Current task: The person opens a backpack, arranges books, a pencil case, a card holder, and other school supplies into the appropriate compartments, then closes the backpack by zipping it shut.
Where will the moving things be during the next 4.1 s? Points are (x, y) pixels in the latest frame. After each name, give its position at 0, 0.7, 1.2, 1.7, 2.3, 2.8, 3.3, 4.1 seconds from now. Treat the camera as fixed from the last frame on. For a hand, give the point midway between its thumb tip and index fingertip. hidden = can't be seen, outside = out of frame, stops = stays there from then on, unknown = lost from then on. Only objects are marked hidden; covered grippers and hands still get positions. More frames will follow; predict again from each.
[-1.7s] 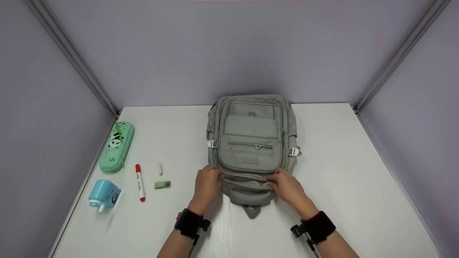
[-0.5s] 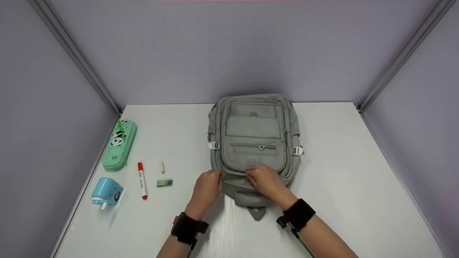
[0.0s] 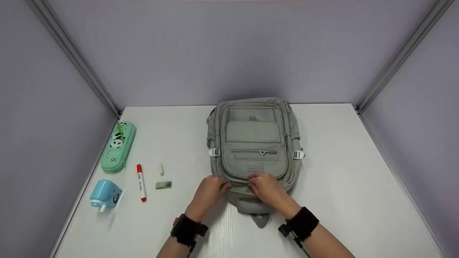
left hand: (228, 187) (216, 181) (213, 167) (213, 154) (211, 146) (213, 144) (214, 144) (241, 179)

